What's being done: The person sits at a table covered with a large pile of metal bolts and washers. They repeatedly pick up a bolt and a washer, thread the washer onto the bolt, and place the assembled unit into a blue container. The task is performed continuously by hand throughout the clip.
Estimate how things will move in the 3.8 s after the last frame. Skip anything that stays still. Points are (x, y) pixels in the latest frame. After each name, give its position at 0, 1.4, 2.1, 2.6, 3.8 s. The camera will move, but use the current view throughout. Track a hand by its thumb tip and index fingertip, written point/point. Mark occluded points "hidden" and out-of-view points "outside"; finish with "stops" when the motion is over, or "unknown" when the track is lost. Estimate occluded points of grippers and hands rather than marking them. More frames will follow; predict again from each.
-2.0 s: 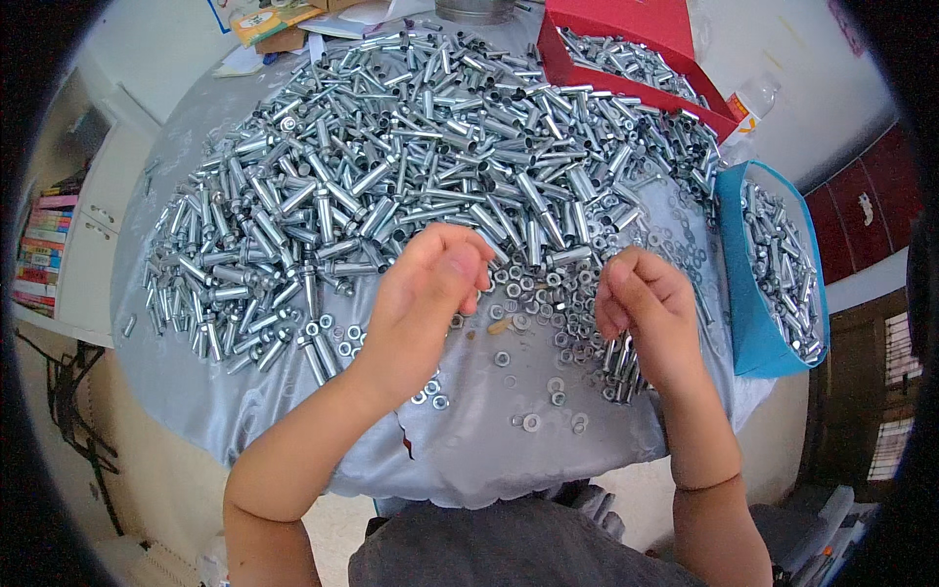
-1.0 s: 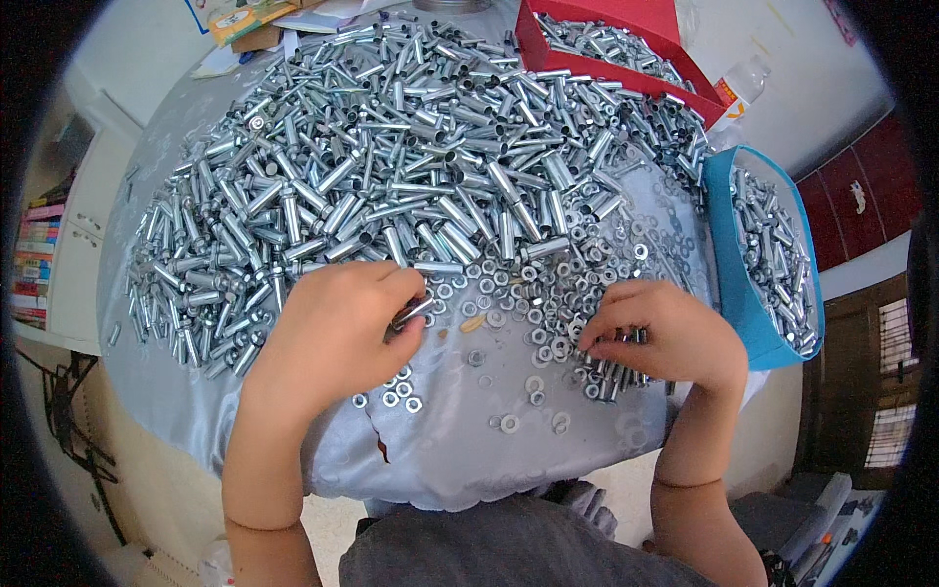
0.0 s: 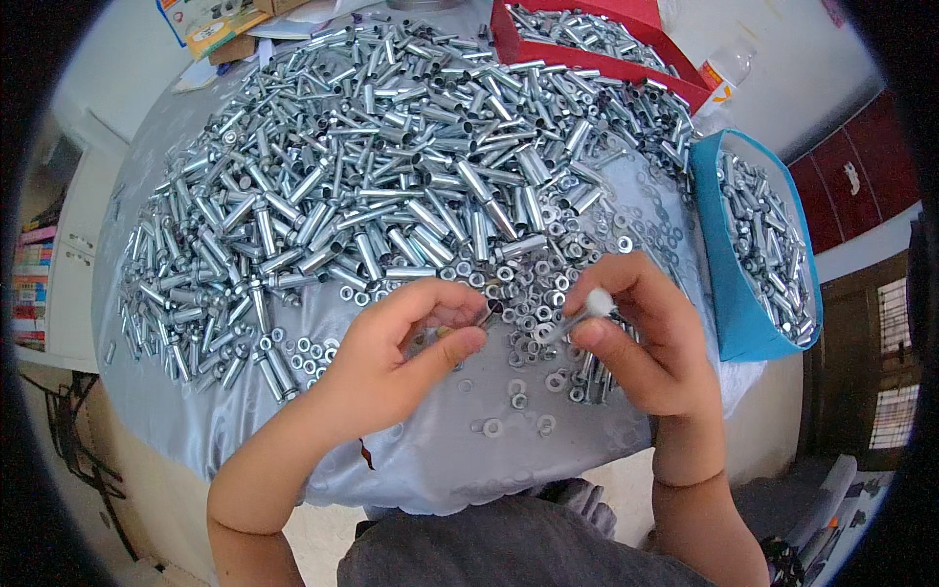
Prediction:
metal anchor sleeve: (461, 324) (458, 360) (418, 328) (421, 337) (424, 335)
threaded steel bolt: (581, 314) (464, 366) (440, 325) (440, 335) (446, 333)
left hand: (477, 342)/(476, 307) (469, 361)/(449, 328) (420, 296)/(402, 347) (435, 303)/(417, 351) (437, 308)/(421, 344)
right hand: (575, 328)/(579, 309) (494, 405)/(505, 382) (527, 367)/(535, 355) (546, 386)/(522, 380) (536, 402)/(521, 385)

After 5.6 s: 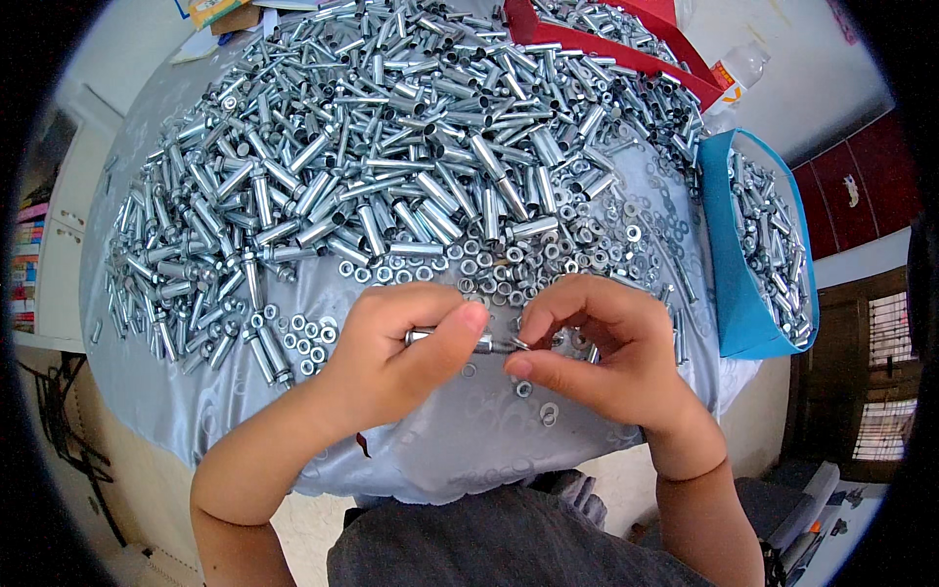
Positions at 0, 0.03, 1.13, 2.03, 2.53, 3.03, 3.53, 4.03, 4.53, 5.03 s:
metal anchor sleeve: (449, 340) (447, 339) (450, 332) (424, 283) (449, 308) (455, 317) (457, 331) (463, 327) (460, 337) (464, 341)
threaded steel bolt: (467, 343) (467, 342) (468, 336) (435, 283) (461, 307) (467, 317) (468, 331) (473, 327) (470, 337) (472, 343)
flat steel washer: (519, 345) (519, 345) (488, 341) (448, 283) (480, 309) (488, 317) (493, 332) (495, 328) (495, 338) (499, 345)
steel hex nut: hidden hidden hidden (475, 327) (498, 310) (507, 318) (510, 332) (510, 329) (510, 338) (510, 345)
left hand: (478, 321)/(459, 340) (475, 318)/(456, 339) (464, 297)/(449, 346) (424, 239)/(413, 309) (457, 276)/(447, 332) (466, 293)/(448, 322) (476, 313)/(441, 333) (472, 303)/(444, 332) (479, 313)/(448, 341) (484, 325)/(458, 345)
right hand: (518, 367)/(528, 335) (517, 365)/(529, 335) (513, 377)/(511, 321) (505, 341)/(478, 314) (511, 333)/(502, 291) (514, 339)/(504, 298) (511, 360)/(505, 312) (503, 355)/(506, 320) (512, 359)/(514, 321) (513, 373)/(514, 326)

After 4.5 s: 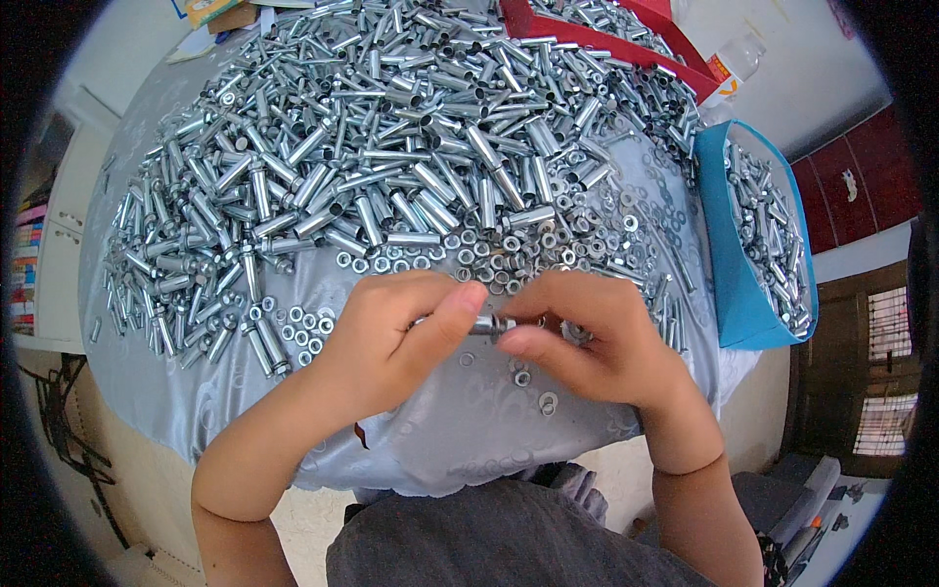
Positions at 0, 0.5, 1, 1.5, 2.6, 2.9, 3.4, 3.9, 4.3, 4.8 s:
metal anchor sleeve: (458, 324) (461, 328) (454, 334) (463, 315) (486, 337) (154, 134) hidden hidden hidden hidden
threaded steel bolt: (468, 324) (470, 330) (463, 335) (472, 315) (491, 335) (154, 134) hidden hidden hidden hidden
flat steel washer: (493, 324) (496, 331) (498, 337) (507, 311) hidden hidden hidden hidden hidden hidden
left hand: (476, 299)/(446, 328) (481, 311)/(456, 333) (489, 321)/(467, 332) (497, 332)/(466, 328) (486, 346)/(460, 333) (172, 151)/(231, 161) (324, 208)/(324, 179) (356, 227)/(352, 204) (360, 207)/(357, 181) (360, 184)/(355, 170)
right hand: (510, 345)/(511, 307) (511, 359)/(512, 312) (507, 365)/(500, 317) (513, 339)/(511, 307) (518, 303)/(512, 350) (584, 235)/(553, 279) (572, 246)/(566, 272) (534, 284)/(538, 268) (505, 275)/(502, 249) (425, 257)/(413, 231)

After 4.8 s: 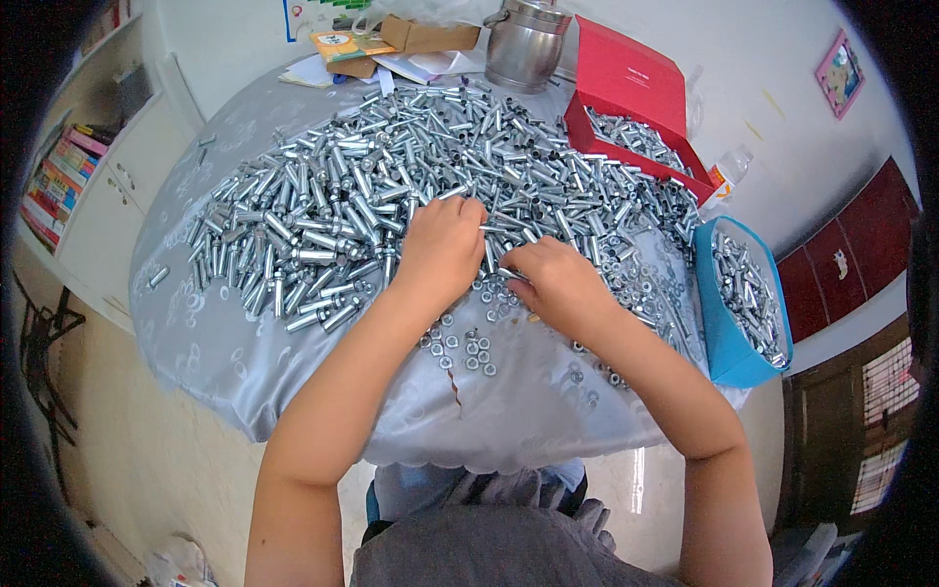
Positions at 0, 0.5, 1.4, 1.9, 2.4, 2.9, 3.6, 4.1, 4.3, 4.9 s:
threaded steel bolt: (490, 229) (548, 252) (561, 288) (552, 304) (567, 303) (556, 318) (555, 307) stops
metal anchor sleeve: (512, 274) (575, 256) (588, 294) (582, 304) (575, 304) (552, 317) (549, 306) stops
left hand: (478, 230)/(477, 220) (529, 248)/(522, 243) (539, 277)/(537, 272) (547, 311)/(546, 272) (558, 306)/(556, 303) (569, 314)/(549, 331) (550, 292)/(520, 315) stops
right hand: (515, 288)/(511, 269) (573, 267)/(573, 247) (594, 305)/(588, 284) (581, 320)/(580, 291) (596, 308)/(600, 288) (586, 322)/(586, 307) (613, 368)/(605, 356) (599, 403)/(606, 381) (607, 405)/(601, 389) (602, 417)/(598, 399)

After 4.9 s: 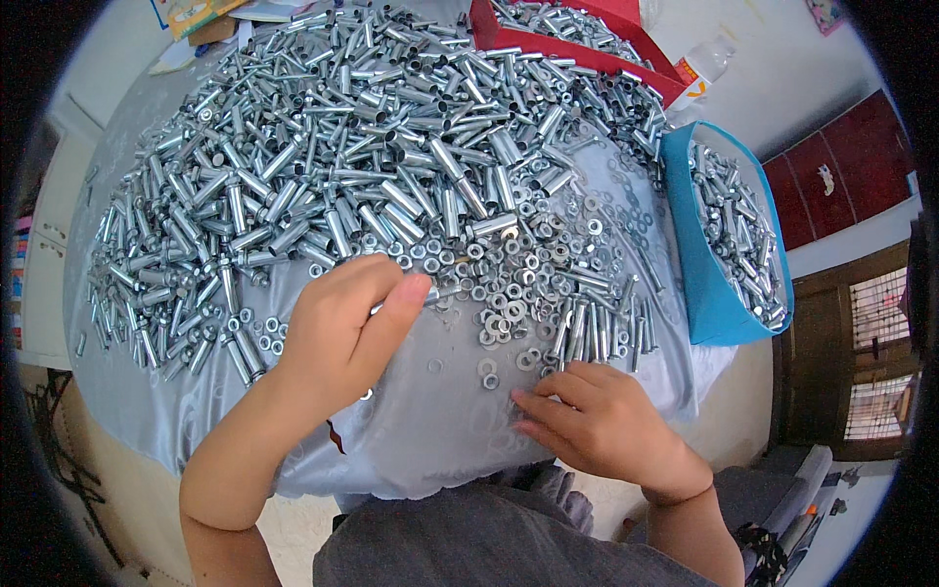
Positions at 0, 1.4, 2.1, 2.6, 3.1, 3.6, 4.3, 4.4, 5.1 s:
threaded steel bolt: (436, 295) (474, 344) (475, 375) (464, 349) (433, 320) (352, 224) (447, 329) (448, 335) (469, 365)
metal anchor sleeve: (425, 296) (466, 344) (468, 373) (457, 348) (423, 320) (344, 226) (440, 328) (442, 335) (464, 364)
flat steel washer: (518, 412) (507, 362) (506, 385) (476, 357) (441, 327) (357, 226) (458, 338) (458, 344) (484, 377)
steel hex nut: hidden hidden hidden hidden hidden (364, 378) (492, 331) (487, 336) (500, 372)
left hand: (420, 288)/(393, 309) (461, 324)/(436, 359) (469, 359)/(474, 370) (456, 326)/(433, 371) (400, 277)/(398, 344) (314, 179)/(319, 280) (434, 289)/(405, 361) (439, 295)/(412, 365) (456, 326)/(427, 364)
right hand: (539, 424)/(531, 404) (506, 368)/(514, 339) (508, 379)/(490, 341) (491, 363)/(495, 333) (449, 380)/(455, 325) (375, 396)/(385, 375) (478, 351)/(494, 318) (480, 355)/(490, 326) (467, 386)/(484, 335)

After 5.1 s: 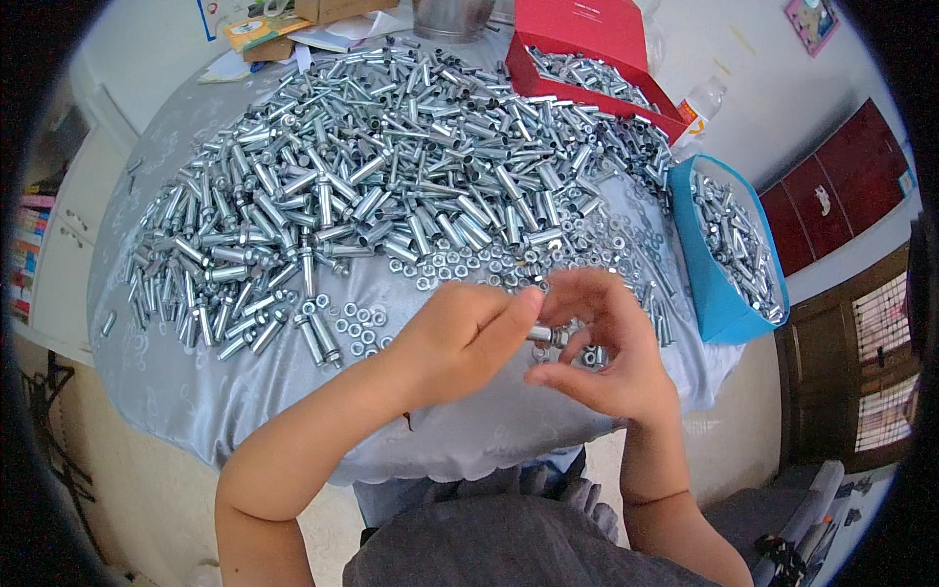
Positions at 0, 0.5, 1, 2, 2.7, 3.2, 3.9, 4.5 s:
threaded steel bolt: (538, 333) (532, 329) (527, 327) (521, 311) (470, 271) hidden hidden hidden
metal anchor sleeve: (534, 333) (528, 328) (523, 325) (513, 309) (466, 271) hidden hidden hidden
flat steel washer: (555, 336) (550, 332) (543, 331) (552, 315) hidden hidden hidden hidden
steel hex nut: (563, 338) (559, 335) (552, 334) (561, 315) hidden hidden hidden hidden
left hand: (533, 297)/(499, 340) (527, 292)/(490, 334) (530, 298)/(494, 333) (537, 307)/(518, 317) (487, 258)/(484, 285) (483, 218)/(465, 216) (503, 291)/(528, 279) (511, 237)/(517, 222)
right hand: (537, 350)/(550, 309) (536, 347)/(549, 323) (546, 357)/(557, 319) (541, 329)/(551, 298) (613, 286)/(593, 329) (665, 290)/(656, 317) (630, 236)/(625, 231) (597, 248)/(594, 235)

